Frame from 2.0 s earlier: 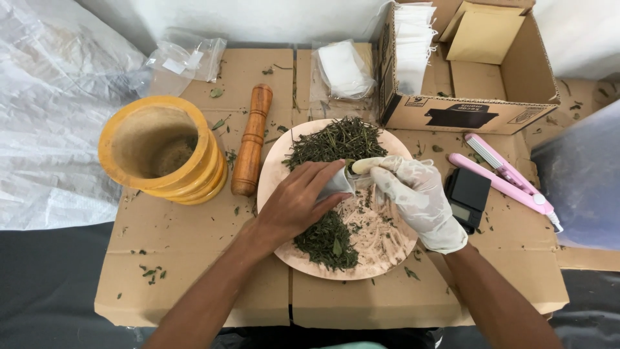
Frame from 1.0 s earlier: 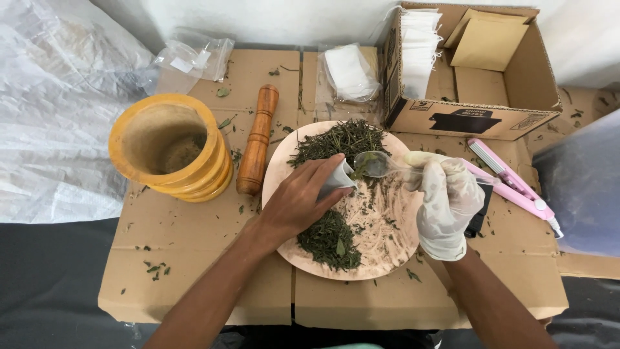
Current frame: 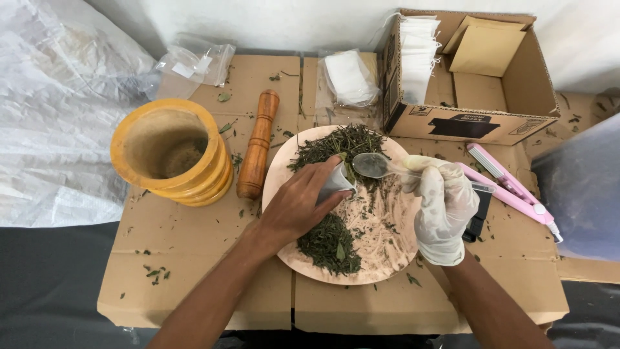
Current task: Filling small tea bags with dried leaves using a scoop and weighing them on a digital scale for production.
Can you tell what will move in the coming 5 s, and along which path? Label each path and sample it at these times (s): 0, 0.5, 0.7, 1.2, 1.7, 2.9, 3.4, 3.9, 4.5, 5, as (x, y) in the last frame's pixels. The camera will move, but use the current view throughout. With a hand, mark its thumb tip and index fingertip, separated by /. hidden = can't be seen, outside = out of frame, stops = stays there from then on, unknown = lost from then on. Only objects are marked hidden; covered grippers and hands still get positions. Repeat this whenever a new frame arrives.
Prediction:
small white drawstring tea bag: (337, 181) (337, 180) (336, 182) (335, 178) (335, 180) (334, 178) (333, 177) (328, 172) stops
clear plastic spoon: (388, 169) (376, 178) (363, 180) (369, 175) (359, 177) (384, 171) (374, 174) (380, 172) (374, 176) (366, 175)
left hand: (347, 195)/(339, 160) (347, 193)/(341, 155) (348, 195)/(343, 158) (341, 188)/(340, 152) (342, 187)/(344, 150) (345, 191)/(338, 154) (345, 191)/(339, 159) (340, 184)/(331, 151) stops
right hand: (430, 164)/(413, 163) (401, 177)/(386, 173) (388, 176)/(372, 169) (400, 170)/(380, 166) (390, 172)/(372, 170) (417, 171)/(402, 167) (411, 174)/(395, 168) (397, 155)/(388, 163) (388, 159)/(379, 165) (380, 162)/(369, 160)

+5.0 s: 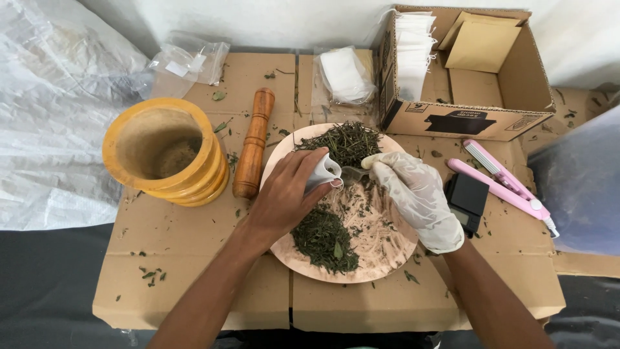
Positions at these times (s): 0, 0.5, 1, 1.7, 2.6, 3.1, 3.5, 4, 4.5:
clear plastic spoon: (361, 174) (361, 175) (356, 175) (366, 175) (365, 191) (365, 199) (358, 199) (362, 197) (395, 161)
left hand: (335, 183)/(327, 150) (335, 184)/(327, 150) (335, 184)/(327, 151) (335, 184)/(327, 151) (330, 181)/(324, 147) (333, 183)/(327, 156) (340, 186)/(333, 148) (340, 187)/(333, 148) (341, 195)/(332, 152)
right hand: (375, 160)/(364, 158) (375, 162)/(366, 165) (370, 164)/(363, 166) (377, 159)/(372, 158) (378, 168)/(374, 175) (369, 178)/(372, 193) (357, 179)/(358, 193) (375, 164)/(365, 179) (428, 136)/(419, 141)

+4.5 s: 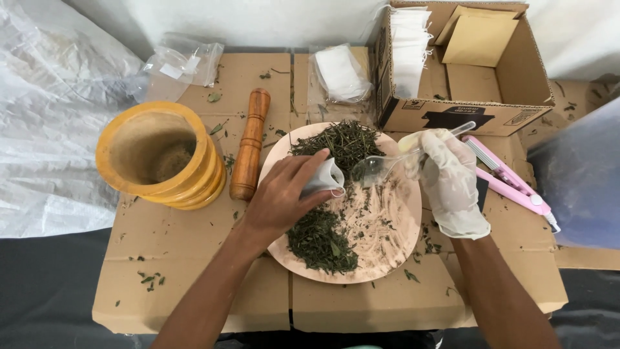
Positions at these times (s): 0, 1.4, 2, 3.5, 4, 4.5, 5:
clear plastic spoon: (389, 162) (349, 174) (364, 171) (369, 158) (357, 184) (343, 199) (375, 183)
left hand: (336, 197)/(326, 154) (342, 195)/(334, 162) (338, 189)/(332, 155) (330, 184)/(324, 151) (328, 179)/(322, 145) (331, 184)/(323, 151) (324, 179)/(317, 152)
right hand: (423, 135)/(413, 141) (354, 156)/(347, 160) (384, 167)/(378, 165) (401, 144)/(389, 147) (363, 160)/(360, 169) (353, 169)/(347, 184) (379, 153)/(369, 165)

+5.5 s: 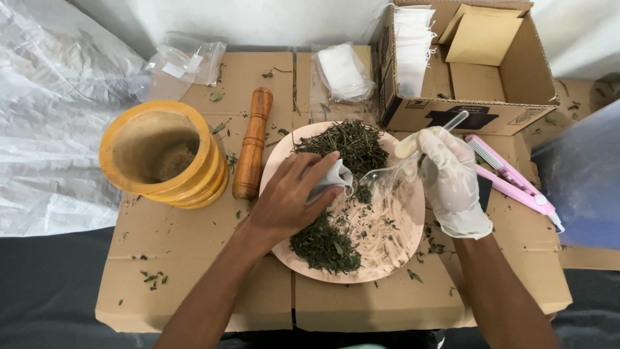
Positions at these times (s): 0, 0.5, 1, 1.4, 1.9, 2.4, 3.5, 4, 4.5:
small white drawstring tea bag: (334, 177) (342, 185) (337, 184) (336, 180) (331, 178) (335, 181) (325, 166) (331, 170) (332, 170)
clear plastic spoon: (395, 170) (391, 170) (388, 165) (367, 174) (351, 179) (357, 180) (361, 187) (374, 206) (354, 200)
left hand: (341, 191)/(337, 160) (345, 199)/(351, 167) (345, 201)/(346, 166) (343, 195)/(341, 161) (339, 191)/(336, 153) (343, 194)/(343, 156) (333, 181)/(325, 140) (334, 184)/(333, 151) (335, 185)/(333, 151)
right hand: (420, 132)/(402, 142) (409, 130)/(391, 145) (405, 138)/(388, 147) (386, 160)/(376, 170) (371, 178)/(368, 171) (373, 177)/(366, 169) (365, 158)/(361, 164) (361, 181)/(366, 203) (357, 185)/(364, 201)

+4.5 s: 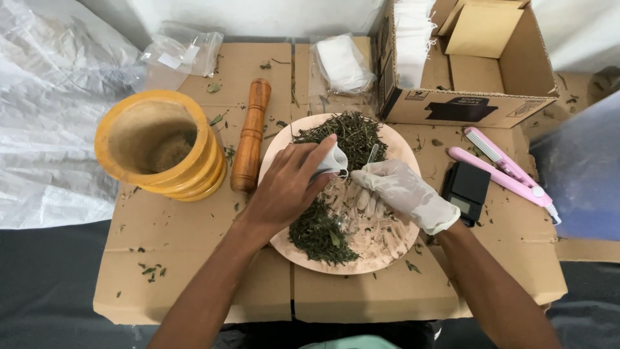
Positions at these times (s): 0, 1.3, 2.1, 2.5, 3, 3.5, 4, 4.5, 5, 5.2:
small white drawstring tea bag: (332, 161) (333, 164) (336, 170) (331, 166) (329, 164) (324, 165) (331, 172) (328, 174) (324, 168) (324, 168)
clear plastic spoon: (355, 192) (395, 157) (386, 143) (383, 146) (373, 202) (431, 199) (413, 205) (394, 210) (375, 216) (375, 219)
left hand: (336, 176)/(334, 141) (338, 183)/(336, 143) (341, 186)/(338, 147) (339, 181)/(333, 141) (340, 176)/(331, 137) (338, 178)/(329, 139) (351, 192)/(339, 144) (349, 197)/(345, 153) (345, 192)/(334, 156) (338, 182)/(325, 166)
right hand: (358, 176)/(364, 193) (418, 112)/(404, 122) (420, 115)/(395, 122) (416, 116)/(393, 124) (388, 187)/(383, 197) (454, 181)/(459, 184) (343, 173)/(344, 158) (344, 177)/(343, 167) (381, 217)/(383, 201) (380, 216)/(388, 204)

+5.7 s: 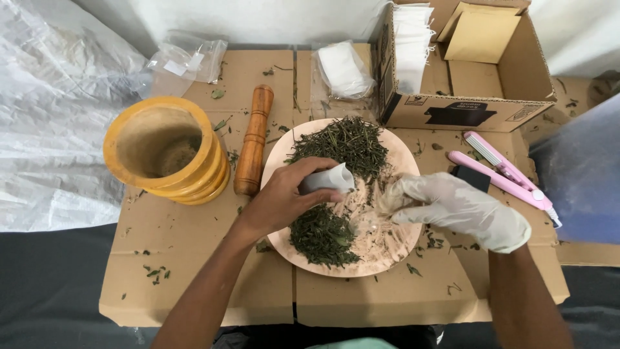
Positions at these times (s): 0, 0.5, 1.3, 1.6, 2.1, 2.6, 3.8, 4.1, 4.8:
small white drawstring tea bag: (329, 179) (331, 193) (336, 206) (335, 207) (332, 211) (330, 215) (330, 220) (322, 213) (323, 213)
clear plastic spoon: (379, 217) (366, 197) (364, 206) (363, 208) (363, 209) (364, 212) (359, 221) (365, 219) (360, 218)
left hand: (341, 196)/(337, 166) (344, 209)/(346, 170) (344, 225)/(350, 171) (341, 224)/(351, 173) (335, 222)/(347, 171) (336, 227)/(349, 176) (334, 230)/(351, 187) (329, 222)/(346, 182) (330, 220)/(345, 183)
right hand: (385, 220)/(383, 209) (376, 203)/(376, 183) (368, 209)/(367, 195) (366, 211)/(363, 198) (371, 216)/(371, 204) (372, 220)/(375, 207) (366, 225)/(365, 210) (380, 223)/(381, 207) (377, 218)/(376, 204)

